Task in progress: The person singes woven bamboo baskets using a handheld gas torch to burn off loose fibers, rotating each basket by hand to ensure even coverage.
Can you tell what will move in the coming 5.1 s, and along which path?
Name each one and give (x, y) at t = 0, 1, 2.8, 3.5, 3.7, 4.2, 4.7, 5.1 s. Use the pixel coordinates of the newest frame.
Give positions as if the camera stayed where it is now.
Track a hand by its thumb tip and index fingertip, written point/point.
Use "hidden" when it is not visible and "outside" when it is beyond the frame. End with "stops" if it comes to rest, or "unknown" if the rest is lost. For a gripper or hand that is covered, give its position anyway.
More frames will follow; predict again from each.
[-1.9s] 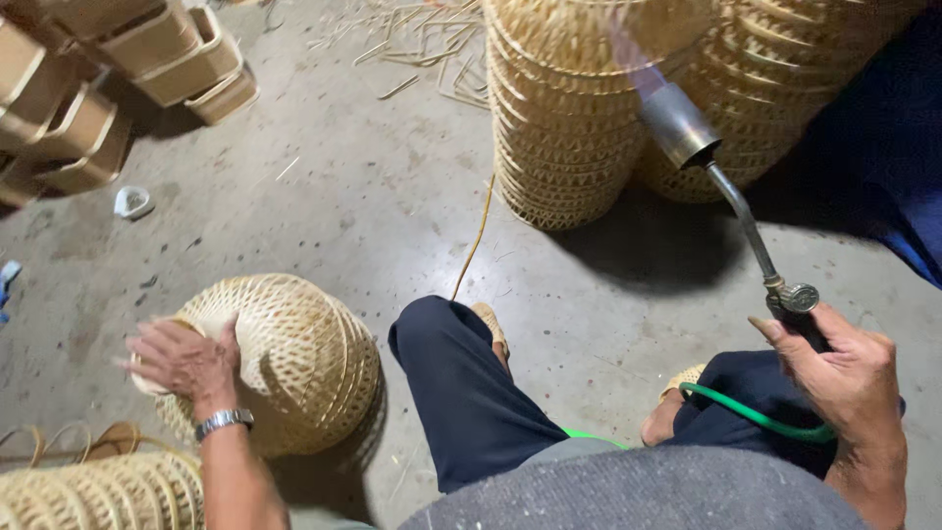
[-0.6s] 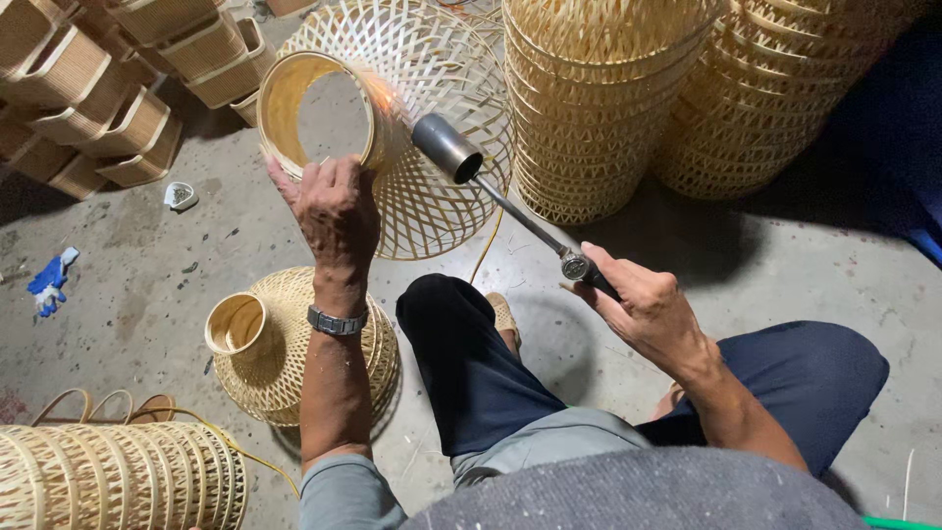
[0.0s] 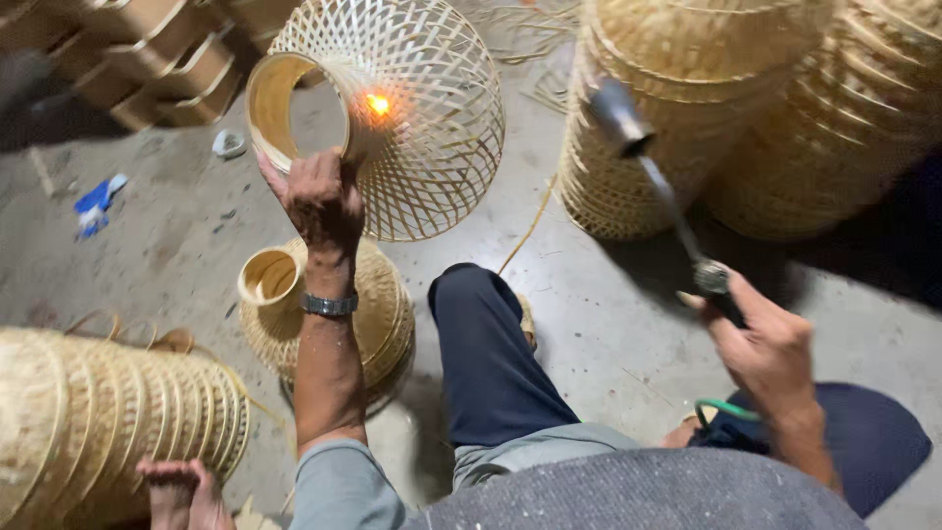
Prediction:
handheld gas torch: (670, 206) hidden outside (796, 321) (797, 314) (797, 324) (749, 332) (777, 312)
woven bamboo basket with narrow neck: (380, 121) (278, 268) (327, 279) stops
woven bamboo basket with narrow neck: (706, 29) (706, 29) outside (640, 235) (641, 235) (639, 239) (622, 238) (633, 238)
left hand: (347, 164)/(340, 159) (278, 263)/(255, 245) outside (649, 263)/(652, 257) (647, 272)/(654, 263) (639, 278)/(649, 271) (634, 264)/(635, 263) (616, 255)/(616, 246)
right hand: (693, 307)/(706, 267) (763, 293)/(770, 296) (914, 432)/(894, 438) (841, 410)/(843, 414) (836, 403)/(843, 402) (833, 408)/(853, 399) (798, 412)/(807, 380) (797, 393)/(807, 369)

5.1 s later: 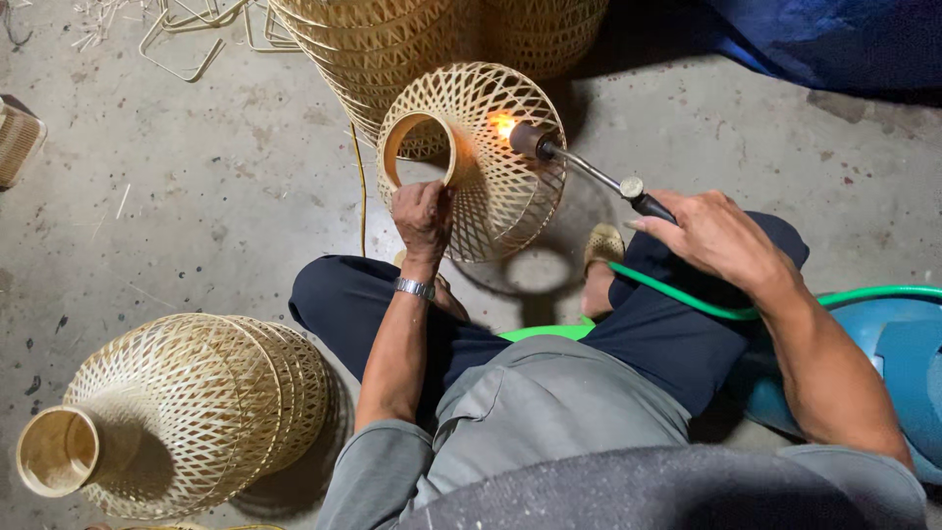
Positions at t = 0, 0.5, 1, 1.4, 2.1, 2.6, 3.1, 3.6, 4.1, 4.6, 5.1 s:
handheld gas torch: (592, 169) (589, 191) (605, 168) (581, 195) (529, 227) (578, 159) (569, 153) (568, 135) (559, 132) (553, 141) (538, 177)
woven bamboo basket with narrow neck: (468, 160) (455, 161) (446, 157) (450, 161) (430, 171) (425, 154) (420, 150) (417, 150) (409, 144) (417, 144) (417, 150)
left hand: (449, 192)/(443, 185) (419, 185)/(409, 188) (387, 184)/(386, 189) (378, 188)/(381, 194) (371, 196)/(384, 207) (362, 198)/(372, 193) (360, 198)/(373, 193) (355, 203)/(367, 199) (364, 199)/(369, 196) (371, 196)/(376, 189) (378, 196)/(383, 191)
right hand: (639, 229)/(638, 203) (646, 244)/(646, 216) (651, 228)/(657, 207) (645, 243)/(642, 218) (593, 261)/(588, 235) (620, 220)/(630, 208) (607, 206)/(620, 198) (605, 188)/(626, 202) (597, 189)/(618, 208) (592, 198)/(607, 198) (586, 222)/(590, 207)

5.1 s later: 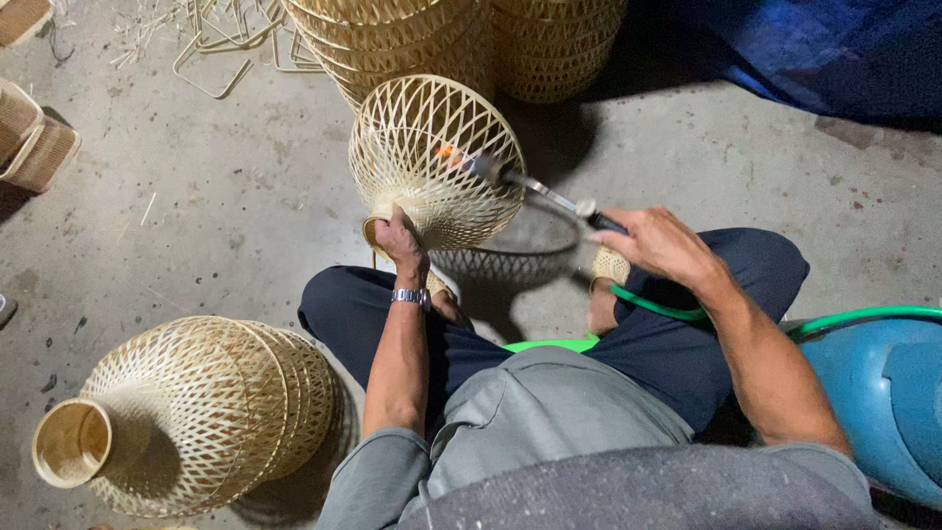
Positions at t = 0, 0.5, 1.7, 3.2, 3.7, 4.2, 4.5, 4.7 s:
handheld gas torch: (551, 194) (550, 199) (536, 213) (560, 182) (545, 197) (542, 198) (528, 211) (551, 183)
left hand: (394, 208)/(399, 203) (395, 207)/(403, 206) (391, 209)/(400, 207) (392, 206)/(401, 225) (381, 206)/(398, 213) (391, 202)/(404, 217) (395, 202)/(406, 211) (404, 206)/(407, 207)

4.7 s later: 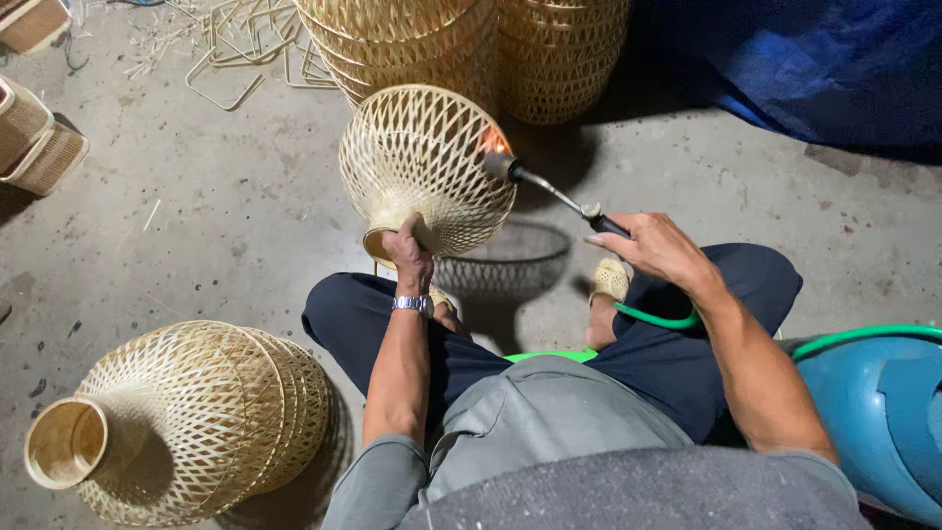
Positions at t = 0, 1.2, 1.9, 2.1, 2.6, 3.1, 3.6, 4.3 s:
handheld gas torch: (556, 193) (547, 196) (548, 212) (557, 191) (611, 172) (573, 185) (604, 176) (711, 92)
woven bamboo basket with narrow neck: (424, 174) (432, 156) (444, 157) (444, 142) (435, 119) (426, 98) (430, 90) (446, 145)
left hand: (409, 212)/(411, 213) (423, 213)/(411, 195) (407, 213)/(409, 207) (427, 213)/(428, 207) (429, 214)/(425, 229) (432, 222)/(431, 225) (426, 232)/(434, 208) (350, 230)/(355, 214)
right hand: (595, 237)/(611, 234) (586, 249)/(586, 227) (606, 260)/(609, 237) (604, 258)/(608, 234) (655, 240)/(667, 221) (637, 258)/(638, 228) (670, 254)/(670, 227) (785, 194)/(775, 206)

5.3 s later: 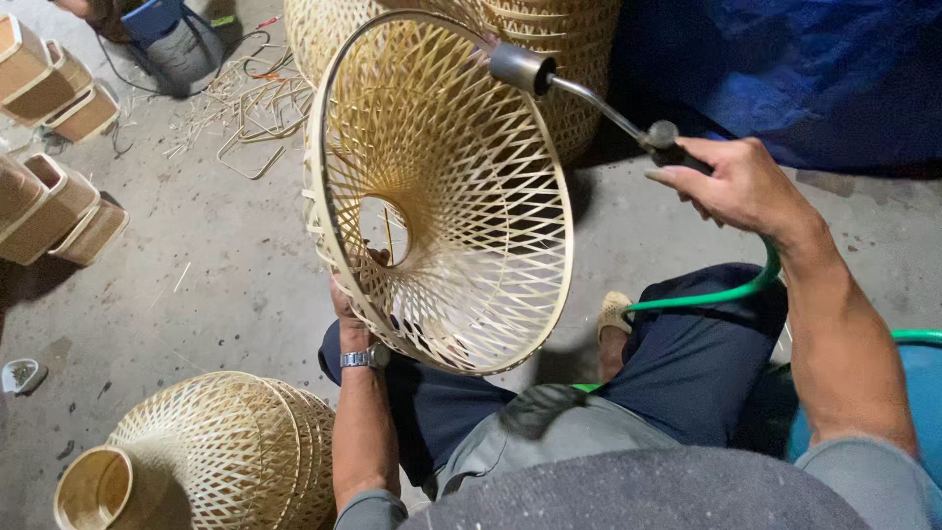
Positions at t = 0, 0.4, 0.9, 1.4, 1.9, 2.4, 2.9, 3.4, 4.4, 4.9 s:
handheld gas torch: (601, 105) (632, 106) (629, 107) (534, 182) (596, 170) (600, 184) (560, 182) (547, 151) (592, 178) (564, 182)
woven bamboo basket with narrow neck: (434, 199) (452, 216) (537, 239) (516, 220) (443, 203) (386, 169) (387, 145) (426, 125) (408, 107) (431, 96)
left hand: (352, 265)/(357, 250) (413, 274)/(420, 252) (406, 270)/(416, 250) (410, 261)/(389, 234) (353, 266)/(316, 239) (298, 259)/(246, 232) (307, 251)/(249, 222) (331, 231)/(287, 200) (323, 225)/(279, 194) (317, 199)/(274, 166)
right hand: (666, 175)/(663, 162) (623, 203)/(640, 202) (649, 191)/(658, 180) (576, 246)/(579, 214) (636, 249)/(648, 216) (648, 250)/(662, 212) (606, 240)/(612, 204) (588, 218)/(595, 181) (645, 237)/(655, 203) (617, 236)/(618, 203)

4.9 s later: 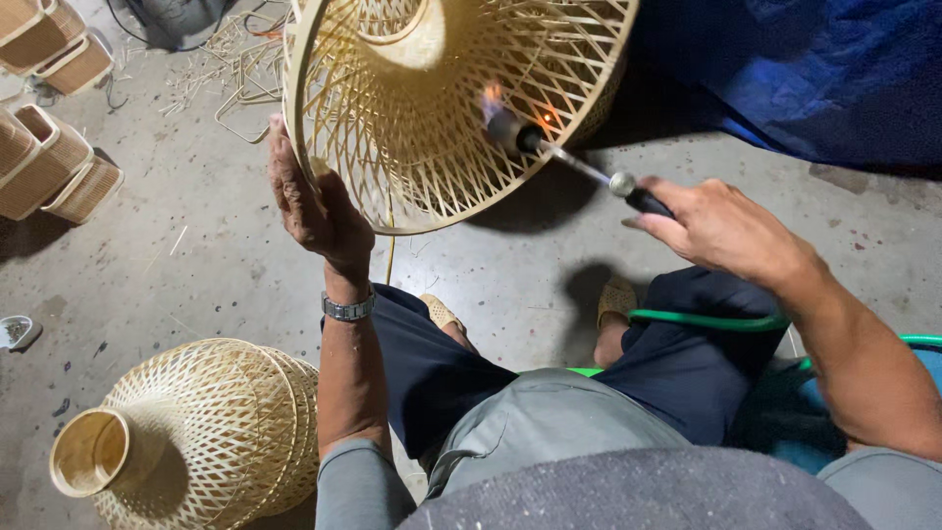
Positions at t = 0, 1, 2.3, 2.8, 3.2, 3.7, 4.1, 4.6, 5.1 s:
handheld gas torch: (581, 166) (656, 206) (525, 200) (506, 167) (512, 128) (516, 99) (487, 120) (528, 110) (534, 153)
woven bamboo basket with narrow neck: (449, 66) (483, 79) (530, 67) (534, 61) (506, 59) (485, 67) (472, 78) stops
left hand: (323, 171)/(280, 133) (325, 141)/(293, 106) (328, 142)/(282, 117) (323, 152)/(288, 120) (321, 157)/(288, 131) (319, 160)/(287, 131) (320, 164)/(290, 135) (320, 171)/(289, 138) (328, 166)/(299, 137)
right hand: (634, 226)/(636, 192) (733, 266)/(729, 219) (611, 258)/(599, 242) (594, 239)/(587, 230) (587, 231)/(588, 224) (567, 191)/(573, 170) (539, 199)/(542, 173) (559, 189)/(569, 158) (575, 221)/(579, 198)

